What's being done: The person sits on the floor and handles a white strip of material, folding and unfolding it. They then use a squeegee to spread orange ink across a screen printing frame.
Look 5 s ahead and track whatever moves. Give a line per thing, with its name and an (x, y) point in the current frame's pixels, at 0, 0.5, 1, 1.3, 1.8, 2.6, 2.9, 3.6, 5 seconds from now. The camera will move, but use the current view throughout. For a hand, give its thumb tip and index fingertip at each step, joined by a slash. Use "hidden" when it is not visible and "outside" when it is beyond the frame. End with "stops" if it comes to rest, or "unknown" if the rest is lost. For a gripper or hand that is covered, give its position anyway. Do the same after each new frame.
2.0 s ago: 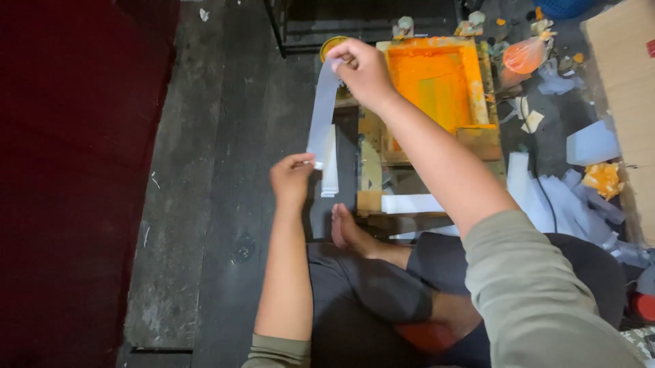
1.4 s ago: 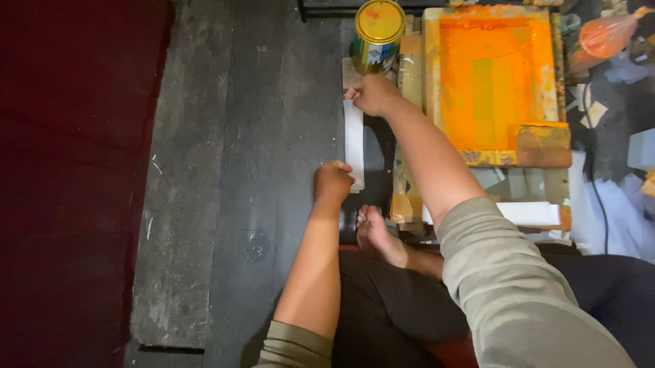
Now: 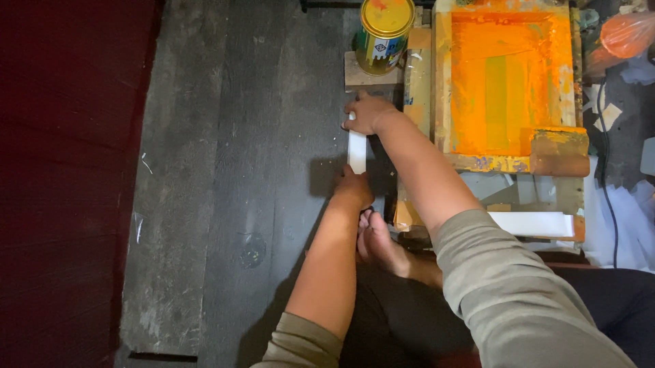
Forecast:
translucent white strip: (507, 223) (507, 223) (507, 223) (507, 223) (507, 223) (507, 223) (507, 223) (507, 223) (488, 224)
left hand: (361, 202)/(364, 181) (359, 198)/(363, 163) (354, 196)/(364, 158) (354, 195)/(366, 158) (357, 194)/(365, 157) (367, 179)/(349, 141) (407, 179)/(379, 131) (487, 218)/(485, 181) (464, 238)/(472, 208)
right hand: (343, 122)/(346, 112) (340, 122)/(346, 112) (338, 119)/(342, 107) (338, 119)/(343, 105) (337, 119)/(342, 106) (341, 119)/(339, 102) (429, 175)/(428, 147) (585, 226)/(576, 195) (517, 240)/(500, 211)

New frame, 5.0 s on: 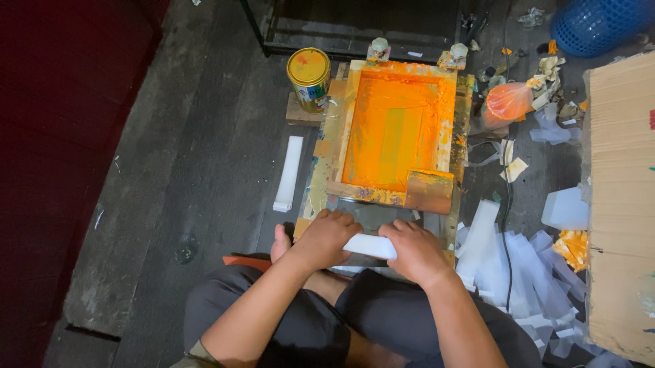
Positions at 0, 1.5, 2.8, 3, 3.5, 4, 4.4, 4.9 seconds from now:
translucent white strip: (370, 245) (372, 246) (372, 244) (373, 244) (375, 241) (377, 229) (384, 217) (384, 206)
left hand: (348, 254)/(359, 229) (353, 261)/(360, 232) (355, 255)/(361, 231) (355, 255)/(361, 231) (360, 252)/(363, 228) (350, 228)/(352, 216) (342, 218)/(345, 206) (339, 204)/(341, 196)
right hand: (390, 262)/(382, 235) (387, 262)/(384, 236) (386, 259)/(383, 238) (387, 257)/(383, 237) (391, 254)/(385, 232) (399, 242)/(394, 220) (399, 232)/(399, 211) (403, 223)/(407, 203)

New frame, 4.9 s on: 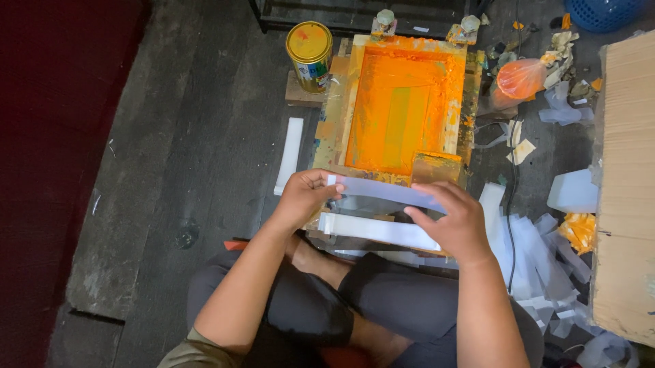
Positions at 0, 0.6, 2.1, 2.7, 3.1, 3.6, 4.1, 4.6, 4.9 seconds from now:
translucent white strip: (388, 191) (388, 179) (429, 212) (439, 236) (436, 228) (421, 222) (399, 196) (384, 180) (377, 174)
left hand: (342, 190)/(343, 181) (332, 175)/(336, 168) (365, 198)/(365, 196) (381, 215)/(380, 212) (379, 211)/(377, 209) (359, 192)/(356, 194) (337, 177)/(335, 180) (323, 167)/(323, 172) (316, 165)/(317, 169)
right hand: (408, 208)/(412, 188) (449, 180)/(448, 168) (396, 214)/(391, 171) (383, 216)/(365, 189) (386, 214)/(368, 188) (395, 211)/(374, 185) (413, 202)/(393, 173) (438, 188)/(422, 161) (436, 184)/(426, 167)

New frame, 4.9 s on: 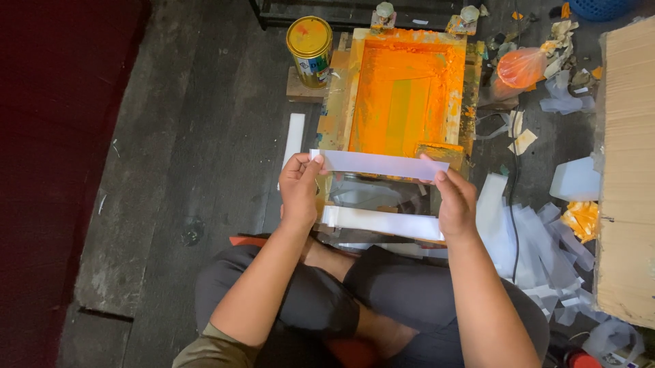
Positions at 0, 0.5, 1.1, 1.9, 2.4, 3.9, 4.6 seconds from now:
translucent white strip: (380, 165) (377, 163) (370, 164) (328, 193) (332, 190) (387, 165) (388, 157)
left hand: (318, 157)/(320, 162) (316, 155)/(317, 158) (307, 157)/(330, 141) (373, 193)/(381, 176) (369, 189)/(381, 179) (334, 156)/(334, 160) (326, 157)/(324, 152)
right hand: (439, 173)/(428, 156) (433, 172)/(433, 168) (429, 177)/(428, 171) (375, 205)/(375, 194) (381, 199)/(381, 190) (445, 172)/(444, 167) (447, 170)/(447, 163)

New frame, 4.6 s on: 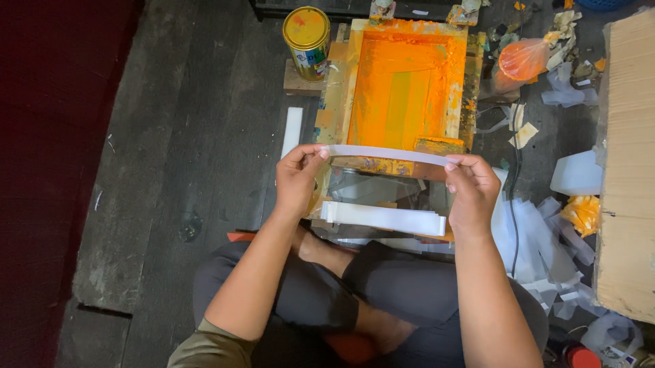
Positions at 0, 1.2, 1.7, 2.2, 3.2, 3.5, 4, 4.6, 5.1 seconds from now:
translucent white strip: (388, 152) (393, 160) (398, 159) (423, 186) (416, 202) (413, 203) (413, 202) (424, 197) (417, 196)
left hand: (324, 152)/(322, 148) (330, 157)/(324, 146) (335, 161)/(329, 151) (358, 176)/(355, 166) (384, 211)/(385, 199) (386, 215)/(388, 203) (386, 215)/(388, 202) (372, 192)/(373, 188) (349, 167)/(355, 181)
right hand: (448, 165)/(447, 158) (443, 171)/(463, 157) (444, 177)/(442, 149) (422, 190)/(409, 149) (384, 201)/(371, 166) (384, 200)/(368, 171) (386, 198)/(368, 170) (397, 194)/(379, 165) (404, 193)/(385, 162)

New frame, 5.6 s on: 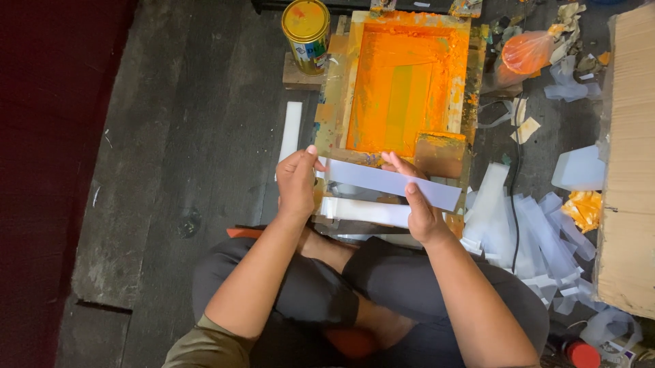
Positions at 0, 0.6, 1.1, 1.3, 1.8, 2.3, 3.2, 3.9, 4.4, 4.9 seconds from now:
translucent white strip: (389, 182) (357, 172) (356, 165) (357, 162) (360, 153) (347, 161) (336, 185) (347, 175) (379, 161) (380, 164)
left hand: (312, 148)/(321, 170) (279, 143)/(290, 168) (279, 143)/(287, 165) (283, 141)/(289, 161) (289, 146)/(280, 132) (308, 163)/(341, 134) (375, 190)/(384, 187) (352, 180)/(349, 177) (328, 159)/(321, 163) (324, 160)/(318, 159)
right hand: (409, 185)/(391, 153) (418, 183)/(399, 153) (409, 176)/(401, 174) (411, 173)/(410, 169) (423, 168)/(421, 154) (409, 175)/(413, 160) (372, 196)/(375, 185) (411, 178)/(413, 167) (444, 169)/(445, 158) (441, 170)/(442, 159)

